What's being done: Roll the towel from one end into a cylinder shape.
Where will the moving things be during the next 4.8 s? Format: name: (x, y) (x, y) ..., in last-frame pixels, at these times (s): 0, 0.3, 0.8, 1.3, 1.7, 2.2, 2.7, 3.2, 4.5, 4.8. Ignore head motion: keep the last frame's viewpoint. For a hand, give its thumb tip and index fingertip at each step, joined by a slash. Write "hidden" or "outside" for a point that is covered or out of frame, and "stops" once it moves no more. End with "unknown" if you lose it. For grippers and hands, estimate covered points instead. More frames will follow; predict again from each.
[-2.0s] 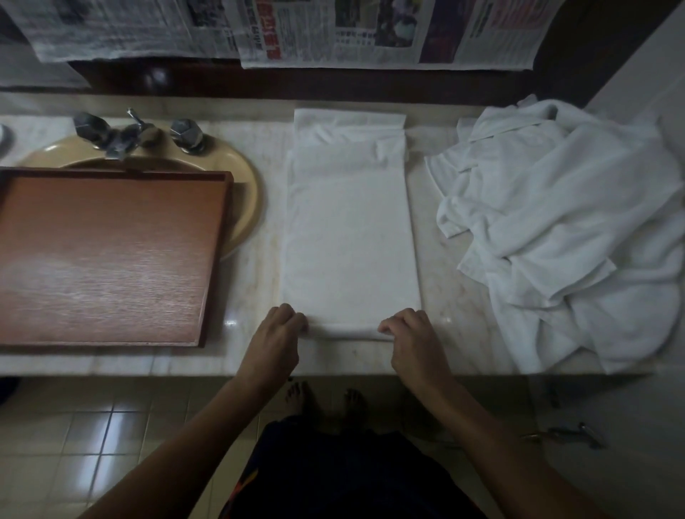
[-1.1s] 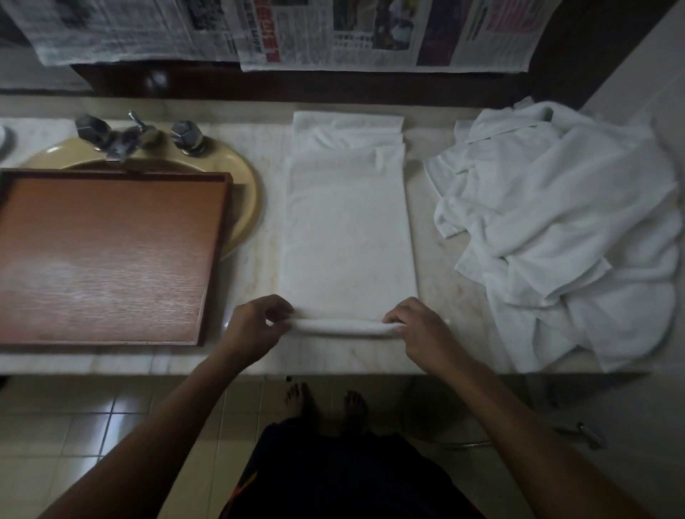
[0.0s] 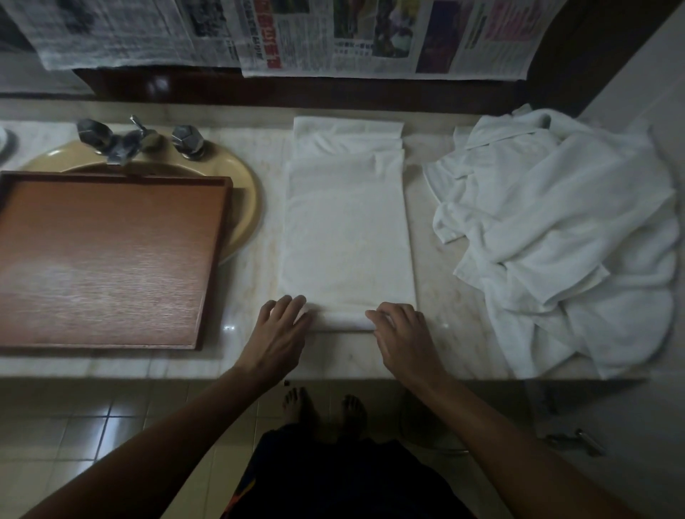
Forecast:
left hand: (294, 340)/(308, 316) (290, 341)/(305, 322) (293, 330)/(290, 330) (293, 317)/(282, 312) (337, 355)/(345, 317) (315, 334)/(322, 327) (321, 318)/(309, 317) (300, 334)/(316, 299) (321, 324)/(304, 294) (321, 328)/(329, 287)
right hand: (384, 332)/(373, 314) (389, 334)/(377, 320) (387, 333)/(381, 328) (377, 357)/(371, 327) (373, 348)/(368, 319) (377, 333)/(365, 322) (376, 345)/(361, 324) (378, 334)/(369, 300) (379, 344)/(369, 310) (380, 328)/(372, 285)

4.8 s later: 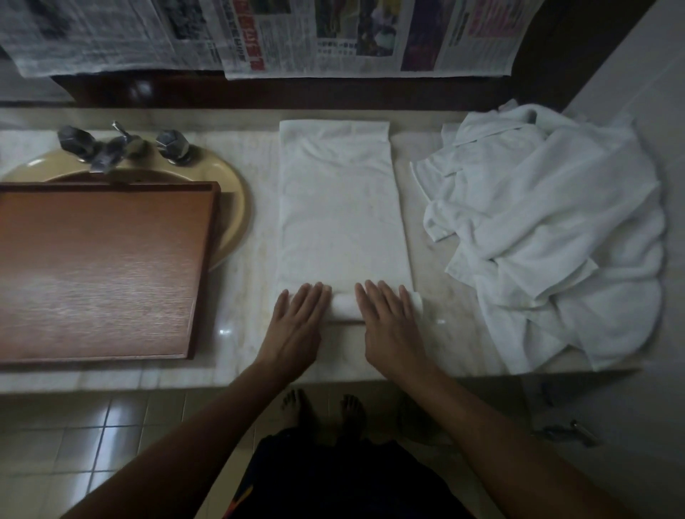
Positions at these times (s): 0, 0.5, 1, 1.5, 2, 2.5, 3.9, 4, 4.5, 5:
white hand towel: (342, 227) (342, 246) (342, 244) (343, 237) (342, 230) (342, 255) (341, 253) (339, 262) (341, 264) (341, 256)
left hand: (314, 331)/(321, 290) (300, 350)/(301, 323) (297, 327)/(291, 318) (311, 310)/(293, 288) (300, 315)/(309, 277) (302, 335)/(299, 315) (305, 321)/(311, 282) (305, 334)/(308, 303) (309, 317)/(305, 300) (334, 309)/(320, 283)
right hand: (374, 329)/(364, 286) (368, 349)/(367, 321) (375, 325)/(371, 315) (362, 337)/(360, 297) (381, 313)/(363, 273) (371, 338)/(375, 310) (375, 321)/(361, 286) (375, 330)/(366, 292) (374, 328)/(366, 300) (372, 318)/(356, 276)

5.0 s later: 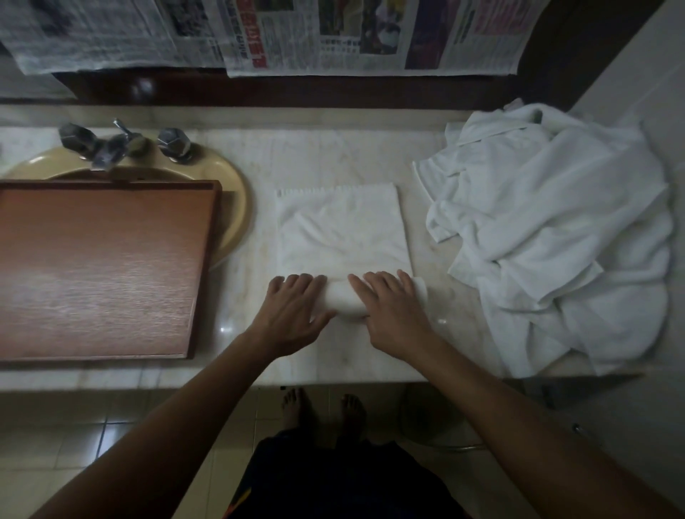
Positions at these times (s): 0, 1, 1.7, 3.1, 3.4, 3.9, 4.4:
white hand towel: (342, 257) (348, 290) (346, 287) (346, 284) (344, 273) (340, 267) (345, 316)
left hand: (335, 310)/(321, 283) (337, 346)/(334, 295) (333, 349)/(332, 296) (339, 324)/(329, 292) (341, 298)/(333, 284) (325, 310)/(321, 255) (318, 353)/(320, 307)
right hand: (373, 319)/(358, 276) (325, 270)/(316, 247) (360, 258)/(359, 232) (368, 328)/(359, 285) (365, 329)/(352, 285) (356, 307)/(353, 253) (373, 347)/(364, 304)

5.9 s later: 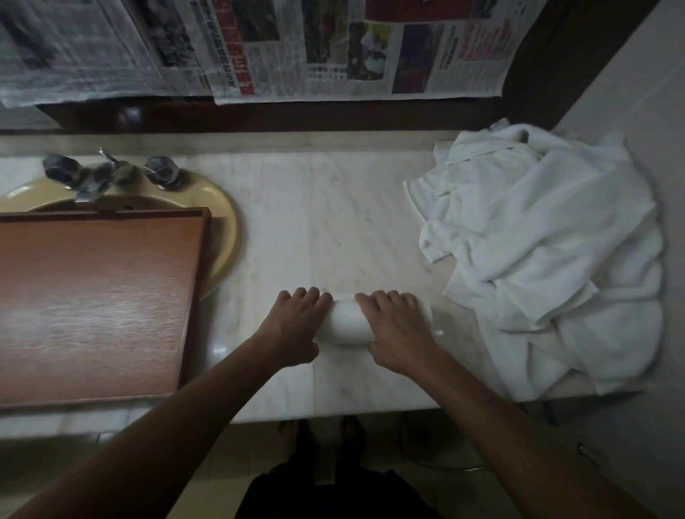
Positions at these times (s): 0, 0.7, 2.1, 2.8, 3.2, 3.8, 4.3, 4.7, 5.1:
white hand towel: (347, 321) (348, 332) (312, 311) (118, 295) (148, 301) (157, 309) (168, 311) stops
left hand: (311, 349)/(321, 310) (307, 358)/(316, 295) (285, 375)/(258, 336) (116, 360)/(69, 345) (140, 360)/(120, 336) (145, 331)/(125, 276) (137, 332)/(143, 289) (148, 260)/(137, 232) (167, 259)/(157, 223)
right hand: (373, 345)/(363, 297) (389, 356)/(380, 312) (355, 313)/(347, 245) (71, 232)/(128, 248) (108, 232)/(172, 239) (180, 304)/(192, 282) (163, 300)/(184, 288) (108, 360)/(184, 321) (97, 392)/(170, 321)

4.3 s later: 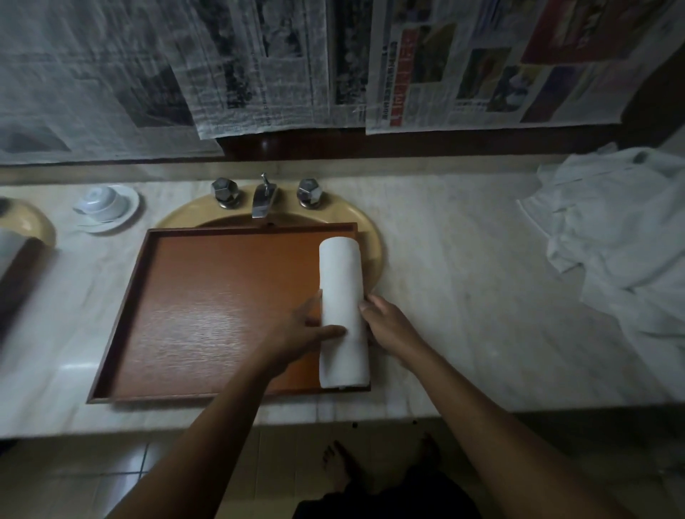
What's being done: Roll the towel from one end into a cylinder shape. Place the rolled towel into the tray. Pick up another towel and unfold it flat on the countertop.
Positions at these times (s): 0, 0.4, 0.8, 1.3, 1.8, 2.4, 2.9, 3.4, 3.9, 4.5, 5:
white hand towel: (342, 312) (343, 313) (346, 313) (348, 315) (442, 345) stops
white hand towel: hidden hidden hidden hidden hidden outside outside outside outside outside (599, 446)
left hand: (344, 328)/(326, 293) (341, 265)/(316, 242) (352, 265)/(329, 235) (350, 263)/(327, 241) (370, 281)/(368, 267) (547, 256)/(558, 248) (624, 244)/(638, 239) outside outside (540, 476)/(513, 450) (475, 385)/(439, 353)
right hand: (359, 300)/(361, 292) (336, 350)/(368, 321) (322, 379)/(366, 319) (327, 372)/(367, 316) (435, 336)/(441, 317) (649, 267)/(660, 251) outside outside outside outside outside

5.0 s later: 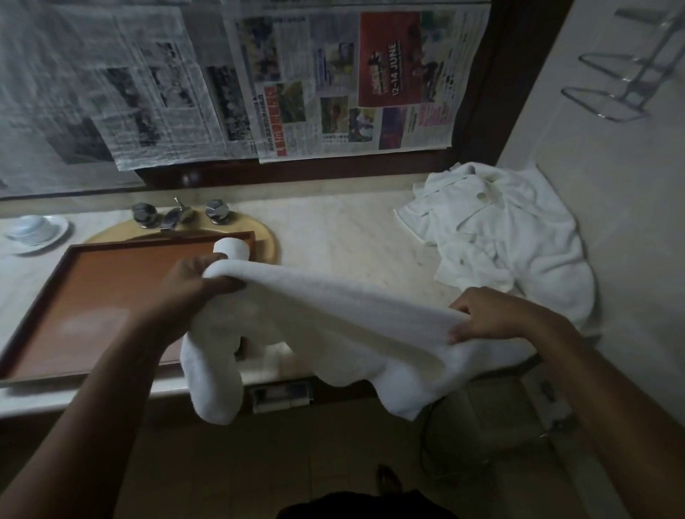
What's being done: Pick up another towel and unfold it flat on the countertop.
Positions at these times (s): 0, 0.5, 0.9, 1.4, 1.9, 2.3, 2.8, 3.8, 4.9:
white hand towel: (337, 326) (360, 355) (362, 354) (335, 347) (350, 328) (360, 315) (357, 318) (334, 345) (370, 312)
left hand: (243, 287)/(240, 281) (334, 333)/(335, 335) (306, 336)/(302, 327) (342, 301)/(349, 287) (321, 259)/(332, 267) (282, 301)/(268, 303) (364, 328)/(347, 286) (287, 269)/(303, 281) (289, 256)/(286, 264)
right hand: (447, 343)/(463, 340) (411, 320)/(413, 304) (394, 310)/(398, 314) (343, 329)/(344, 308) (377, 284)/(375, 268) (429, 232)/(425, 251) (371, 257)/(364, 249) (359, 307)/(366, 309) (420, 256)/(428, 266)

